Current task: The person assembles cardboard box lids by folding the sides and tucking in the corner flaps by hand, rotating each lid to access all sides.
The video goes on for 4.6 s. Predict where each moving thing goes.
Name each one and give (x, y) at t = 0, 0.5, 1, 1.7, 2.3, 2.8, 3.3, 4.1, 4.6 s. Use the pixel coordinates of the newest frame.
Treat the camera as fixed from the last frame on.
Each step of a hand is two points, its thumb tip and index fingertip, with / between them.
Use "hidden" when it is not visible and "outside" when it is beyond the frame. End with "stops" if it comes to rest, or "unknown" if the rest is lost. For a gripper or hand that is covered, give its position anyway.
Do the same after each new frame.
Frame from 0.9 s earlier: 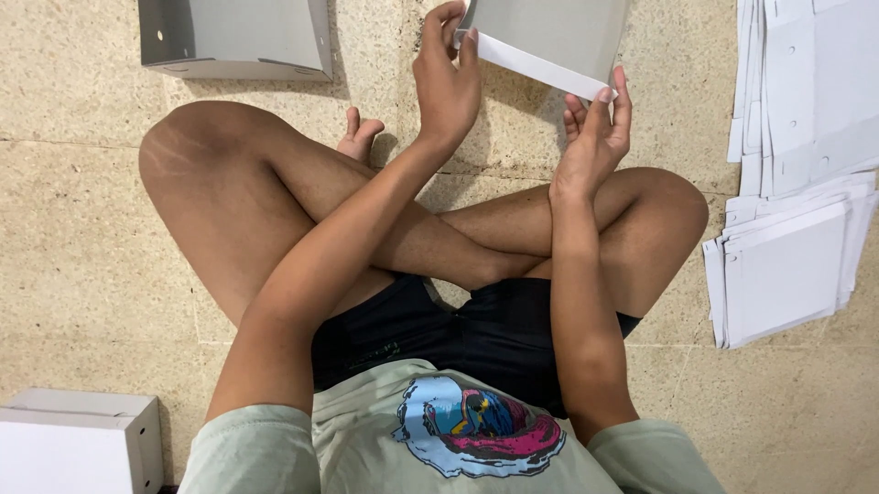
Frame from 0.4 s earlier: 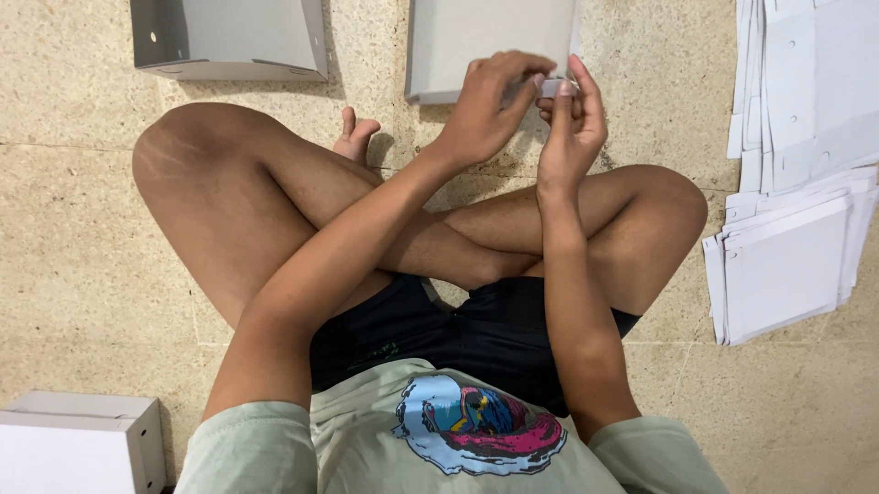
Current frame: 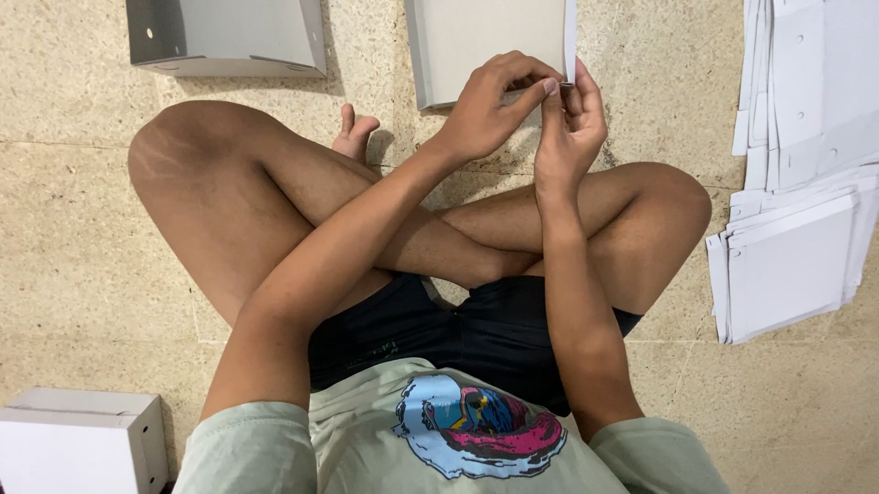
shallow cardboard box lid: (488, 33) (477, 35) (470, 34) (465, 35) (462, 35) (458, 35) (439, 40) (438, 38) (450, 38)
left hand: (552, 82)/(562, 85) (553, 78)/(562, 83) (547, 69)/(558, 68) (541, 64)/(552, 74) (539, 71)/(544, 84) (540, 74)/(543, 81) (539, 75)/(540, 81) (529, 74)/(532, 82) (538, 89)/(540, 95)
right hand: (550, 85)/(577, 61) (545, 86)/(588, 55) (549, 87)/(568, 65) (547, 89)/(547, 76) (542, 90)/(540, 80) (544, 91)/(545, 79) (545, 91)/(550, 78) (522, 98)/(550, 60) (530, 92)/(560, 65)

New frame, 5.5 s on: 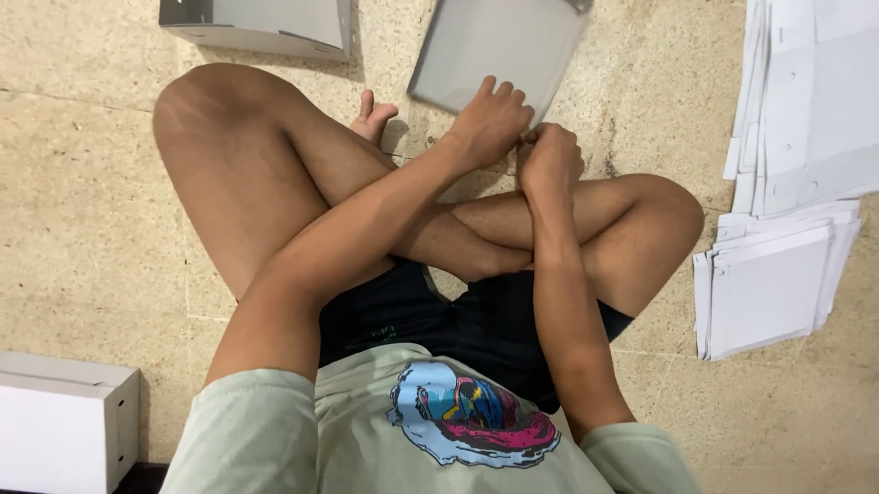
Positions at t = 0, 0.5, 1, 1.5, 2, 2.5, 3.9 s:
shallow cardboard box lid: (499, 49) outside (506, 37) (518, 6) (514, 15) (512, 17) (500, 38)
left hand: (513, 123)/(513, 126) (502, 103)/(514, 75) (415, 83)/(419, 65) (420, 70)/(427, 61) (412, 62)/(425, 60) (409, 67)/(417, 83) (449, 119)/(453, 120)
right hand: (534, 145)/(526, 157) (536, 89)/(538, 97) (543, 126)/(543, 123) (548, 112)/(549, 106) (541, 112)/(544, 110) (545, 107)/(550, 105) (579, 78)/(611, 44)

